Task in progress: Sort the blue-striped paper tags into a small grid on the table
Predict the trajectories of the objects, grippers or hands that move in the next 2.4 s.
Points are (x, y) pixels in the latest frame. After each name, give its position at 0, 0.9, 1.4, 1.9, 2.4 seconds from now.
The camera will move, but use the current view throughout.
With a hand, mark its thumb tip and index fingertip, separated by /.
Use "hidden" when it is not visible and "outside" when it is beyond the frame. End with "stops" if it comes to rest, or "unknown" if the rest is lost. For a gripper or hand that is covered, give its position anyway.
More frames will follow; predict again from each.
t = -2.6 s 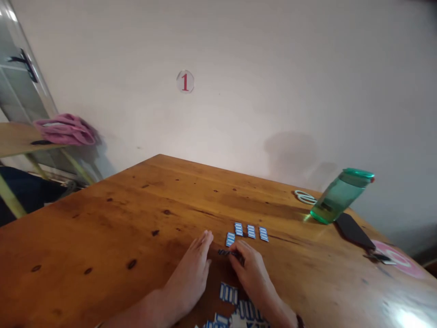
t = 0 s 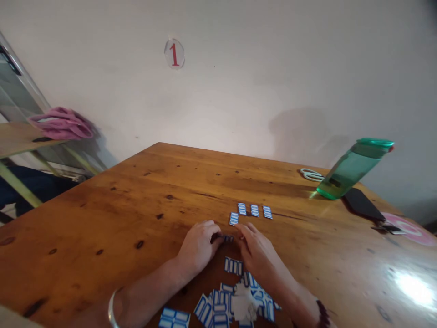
left hand: (221, 237)/(222, 241) (221, 236)/(221, 241) (227, 242)/(225, 250) (236, 240)/(236, 246) (233, 237)/(234, 248)
right hand: (243, 243)/(231, 231) (244, 245)/(234, 235) (235, 244)/(234, 252) (240, 233)/(242, 243) (237, 235)/(239, 246)

